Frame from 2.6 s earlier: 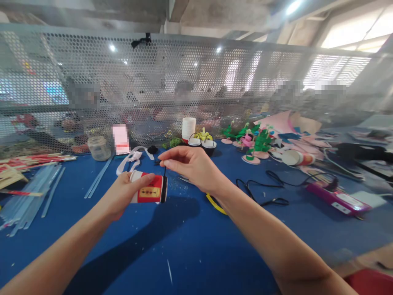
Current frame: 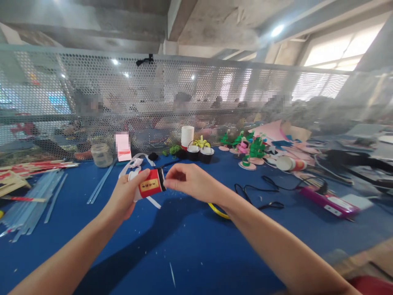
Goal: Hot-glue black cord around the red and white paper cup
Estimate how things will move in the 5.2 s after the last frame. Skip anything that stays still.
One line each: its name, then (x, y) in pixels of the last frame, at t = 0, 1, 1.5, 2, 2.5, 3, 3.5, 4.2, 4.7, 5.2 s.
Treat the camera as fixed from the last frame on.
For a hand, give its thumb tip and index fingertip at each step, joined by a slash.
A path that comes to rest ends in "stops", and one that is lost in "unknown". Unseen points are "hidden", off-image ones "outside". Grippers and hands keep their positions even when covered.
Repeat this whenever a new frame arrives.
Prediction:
red and white paper cup: (148, 183) (153, 188) (154, 189) (153, 188) (152, 185) (151, 183) (155, 183) (164, 194) (164, 207) (166, 220)
black cord: (163, 179) (168, 185) (169, 186) (168, 187) (168, 184) (168, 183) (171, 180) (178, 184) (176, 195) (160, 196)
left hand: (154, 170)/(153, 175) (160, 180)/(161, 186) (161, 181)/(161, 189) (159, 180)/(158, 187) (159, 180)/(159, 188) (159, 185)/(159, 189) (162, 188)/(159, 200) (170, 207)/(174, 205) (171, 206)/(169, 213) (174, 211)/(166, 223)
right hand: (167, 180)/(170, 183) (168, 185)/(171, 190) (169, 182)/(172, 191) (169, 189)/(171, 191) (171, 189)/(170, 191) (170, 188)/(171, 192) (180, 175)/(180, 180) (177, 177)/(181, 191) (181, 189)/(179, 196) (175, 208)/(161, 206)

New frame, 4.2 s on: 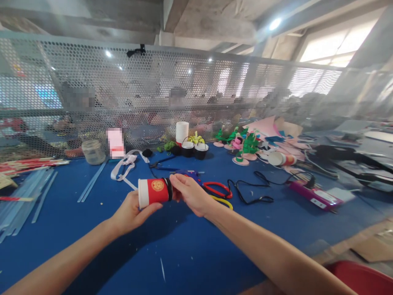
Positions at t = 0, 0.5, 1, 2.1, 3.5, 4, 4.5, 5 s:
red and white paper cup: (155, 192) (155, 205) (156, 217) (150, 212) (146, 212) stops
black cord: (170, 182) (167, 192) (150, 194) (145, 194) (146, 192) stops
blue hot glue gun: (193, 176) (193, 176) (193, 176) (187, 161) (181, 198) (181, 203) (181, 196) (181, 195)
left hand: (160, 204)/(165, 202) (162, 204)/(160, 211) (165, 208)/(157, 220) (157, 203)/(153, 214) (153, 199)/(153, 207) (153, 198)/(153, 207) (153, 198)/(152, 207) (153, 199)/(151, 209)
right hand: (168, 175)/(173, 188) (172, 186)/(171, 194) (165, 206)/(152, 204) (187, 171)/(187, 172) (181, 210)/(187, 215) (182, 214)/(194, 222) (180, 207)/(191, 215) (180, 205)/(189, 213)

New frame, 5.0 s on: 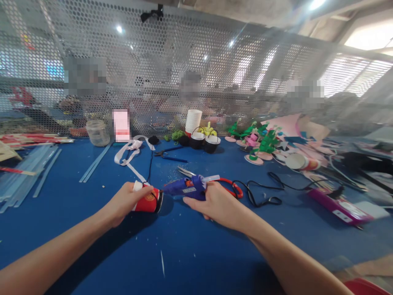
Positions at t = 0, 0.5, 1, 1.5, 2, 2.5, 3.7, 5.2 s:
blue hot glue gun: (188, 188) (190, 187) (190, 189) (189, 190) (189, 194) (191, 187) (190, 186) (194, 165)
left hand: (156, 187)/(153, 197) (157, 188)/(152, 199) (156, 189)/(155, 198) (157, 189)/(155, 198) (156, 189)/(155, 197) (157, 190)/(153, 200) (159, 190)/(152, 203) (155, 197)/(141, 211)
right hand: (185, 197)/(194, 206) (186, 197)/(194, 207) (186, 200)/(193, 208) (188, 203)/(196, 210) (190, 207)/(196, 214) (188, 199)/(197, 209) (188, 199)/(198, 210) (195, 160)/(201, 164)

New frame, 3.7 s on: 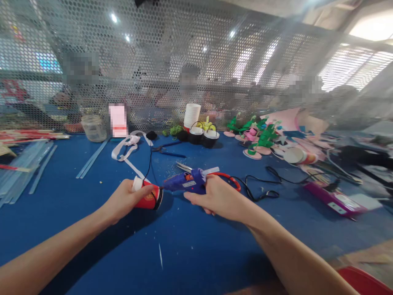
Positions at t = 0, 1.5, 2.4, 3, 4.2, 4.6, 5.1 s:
red and white paper cup: (147, 196) (146, 194) (147, 204) (150, 210) (145, 206) (146, 206) (138, 192)
black cord: (148, 173) (144, 175) (171, 181) (169, 187) (161, 185) (160, 186) (159, 179)
blue hot glue gun: (188, 181) (193, 160) (202, 164) stops
left hand: (156, 186)/(149, 198) (153, 193)/(139, 206) (155, 196)/(148, 207) (158, 210)/(146, 224) (151, 208)/(139, 226) (151, 210)/(140, 224) (137, 176)/(138, 182)
right hand: (186, 194)/(196, 205) (193, 155)/(198, 159) (166, 168)/(170, 173) (164, 171)/(168, 178) (159, 182)/(164, 189) (157, 184)/(163, 189) (161, 174)/(164, 183)

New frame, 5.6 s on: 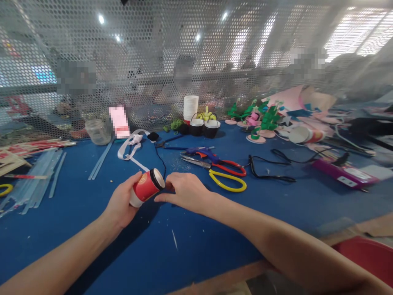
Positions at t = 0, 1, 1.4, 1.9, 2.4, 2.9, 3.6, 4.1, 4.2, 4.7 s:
red and white paper cup: (147, 188) (147, 187) (147, 187) (153, 186) (152, 192) (153, 195) (151, 192) stops
black cord: (165, 175) (164, 169) (164, 170) (166, 175) (158, 179) (156, 177) stops
blue hot glue gun: (205, 153) (205, 153) (205, 153) (205, 153) (205, 153) (205, 153) (200, 149) (190, 168) (190, 173) (190, 184)
left hand: (144, 173)/(146, 177) (150, 177)/(149, 181) (150, 180)/(150, 186) (155, 182)/(158, 187) (160, 189)/(157, 193) (159, 184)/(157, 195) (156, 184)/(153, 196) (155, 182)/(153, 194) stops
right hand: (155, 198)/(168, 192) (168, 178)/(165, 167) (175, 163)/(176, 173) (165, 174)/(173, 182) (165, 174)/(156, 175) (182, 160)/(173, 161) (203, 154)/(205, 148) (188, 181)/(189, 182) (189, 185)/(190, 187) (192, 191)/(198, 196)

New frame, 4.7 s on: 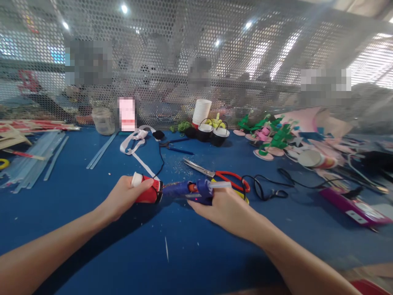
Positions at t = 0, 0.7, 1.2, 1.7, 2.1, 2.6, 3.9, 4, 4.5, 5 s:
blue hot glue gun: (191, 190) (191, 193) (190, 198) (190, 195) (191, 193) (193, 189) stops
left hand: (154, 180)/(150, 192) (154, 182)/(153, 190) (154, 182)/(152, 191) (154, 182)/(151, 191) (155, 182)/(150, 194) (157, 185)/(146, 199) (158, 184)/(155, 196) (158, 185)/(154, 197) (157, 185)/(155, 196) (156, 184)/(150, 198)

